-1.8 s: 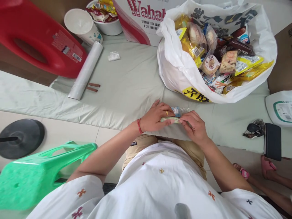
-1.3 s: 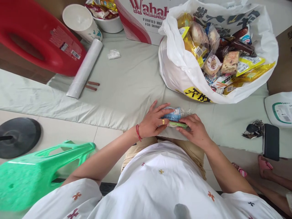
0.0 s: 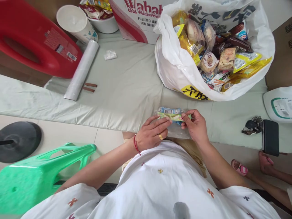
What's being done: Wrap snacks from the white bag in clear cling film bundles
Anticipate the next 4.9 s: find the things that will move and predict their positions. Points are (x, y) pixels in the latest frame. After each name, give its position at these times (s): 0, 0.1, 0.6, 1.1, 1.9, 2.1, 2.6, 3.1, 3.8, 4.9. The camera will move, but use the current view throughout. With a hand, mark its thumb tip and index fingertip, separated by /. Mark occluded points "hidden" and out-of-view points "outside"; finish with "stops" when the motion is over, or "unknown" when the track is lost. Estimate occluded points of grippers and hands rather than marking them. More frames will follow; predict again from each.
left hand: (166, 132)/(168, 134) (166, 128)/(169, 130) (169, 125)/(171, 126) (171, 122)/(173, 123) (169, 121)/(172, 122) (170, 120)/(172, 122) (161, 120)/(160, 122) (167, 123)/(167, 125) (172, 114)/(172, 117) (168, 112)/(172, 112)
right hand: (181, 113)/(185, 116) (182, 113)/(185, 116) (184, 115)/(177, 113) (181, 116)/(178, 117) (172, 110)/(171, 113) (173, 118)/(168, 116) (173, 124)/(168, 120) (174, 123)/(167, 121) (186, 123)/(180, 123) (182, 111)/(181, 111)

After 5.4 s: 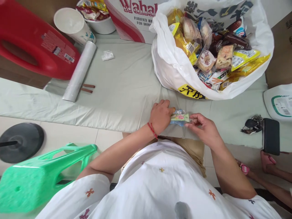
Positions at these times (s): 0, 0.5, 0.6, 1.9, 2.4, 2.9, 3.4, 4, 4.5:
blue and green snack packets in cling film: (179, 117) (182, 118) (183, 118) (184, 117) (178, 116) (167, 119) (167, 117) stops
left hand: (171, 109)/(172, 114) (176, 115)/(175, 119) (177, 115)/(176, 119) (183, 116)/(182, 114) (176, 114)/(179, 112) (156, 115)/(158, 108) (158, 113)/(159, 114) (148, 117)/(149, 118) (157, 122)/(160, 122)
right hand: (186, 123)/(189, 118) (195, 114)/(195, 116) (194, 112)/(194, 116) (192, 115)/(192, 116) (181, 116)/(175, 114) (174, 121)/(172, 114) (169, 124)/(163, 119) (161, 123)/(165, 114) (161, 124)/(164, 109)

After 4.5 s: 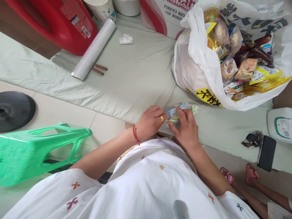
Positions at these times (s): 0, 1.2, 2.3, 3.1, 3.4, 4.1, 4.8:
blue and green snack packets in cling film: (176, 114) (179, 111) (182, 108) (187, 110) (189, 110) (176, 112) (176, 108)
left hand: (167, 119)/(169, 120) (174, 118)/(174, 122) (176, 106)/(176, 104) (188, 113)/(192, 111) (187, 111)/(188, 113) (166, 101)/(169, 99) (173, 121)/(178, 110)
right hand: (169, 122)/(175, 108) (169, 121)/(170, 110) (176, 116)/(174, 116) (194, 104)/(191, 109) (196, 105)/(190, 105) (177, 117)/(178, 107) (187, 119)/(179, 108)

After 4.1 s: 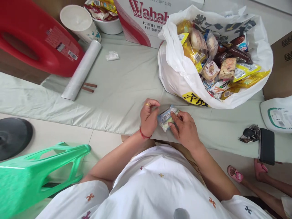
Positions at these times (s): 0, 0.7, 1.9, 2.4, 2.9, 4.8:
left hand: (156, 110)/(158, 107) (167, 127)/(170, 116) (168, 128)/(173, 118) (163, 128)/(168, 118) (164, 120)/(167, 110) (138, 122)/(141, 121)
right hand: (169, 123)/(169, 113) (178, 124)/(169, 115) (180, 118)/(183, 113) (172, 130)/(168, 118) (178, 125)/(180, 104) unknown

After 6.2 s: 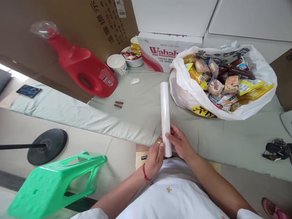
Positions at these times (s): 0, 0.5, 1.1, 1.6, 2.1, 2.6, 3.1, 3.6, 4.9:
roll of cling film: (166, 119) (168, 126) (170, 126) (170, 126) (170, 126) (170, 126) (168, 127) (165, 127) (169, 123)
left hand: (164, 143)/(166, 151) (169, 120)/(167, 126) (172, 124)/(170, 129) (168, 125)/(166, 132) (165, 125)/(162, 131) (168, 127)/(166, 129) (166, 127)/(162, 130) (164, 127)/(162, 130) (176, 131)/(167, 133)
right hand: (166, 132)/(164, 125) (172, 139)/(168, 130) (176, 138)/(169, 134) (176, 138)/(170, 134) (175, 137)/(169, 133) (173, 138)/(168, 131) (175, 136)/(169, 132) (173, 139)/(169, 136) (178, 127)/(178, 130)

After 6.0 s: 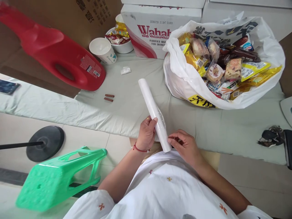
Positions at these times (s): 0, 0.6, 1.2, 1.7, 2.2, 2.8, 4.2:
roll of cling film: (155, 116) (151, 117) (148, 117) (143, 124) (154, 149) (160, 122) (156, 129)
left hand: (159, 117)/(157, 121) (158, 119)/(155, 124) (159, 124)/(158, 121) (162, 126)/(156, 120) (165, 132)/(156, 126) (160, 112)/(161, 113) (154, 122)/(160, 118)
right hand: (169, 139)/(168, 140) (177, 137)/(177, 140) (175, 134)/(173, 131) (181, 142)/(177, 140) (180, 118)/(172, 125) (162, 99)/(163, 105) (177, 104)/(186, 118)

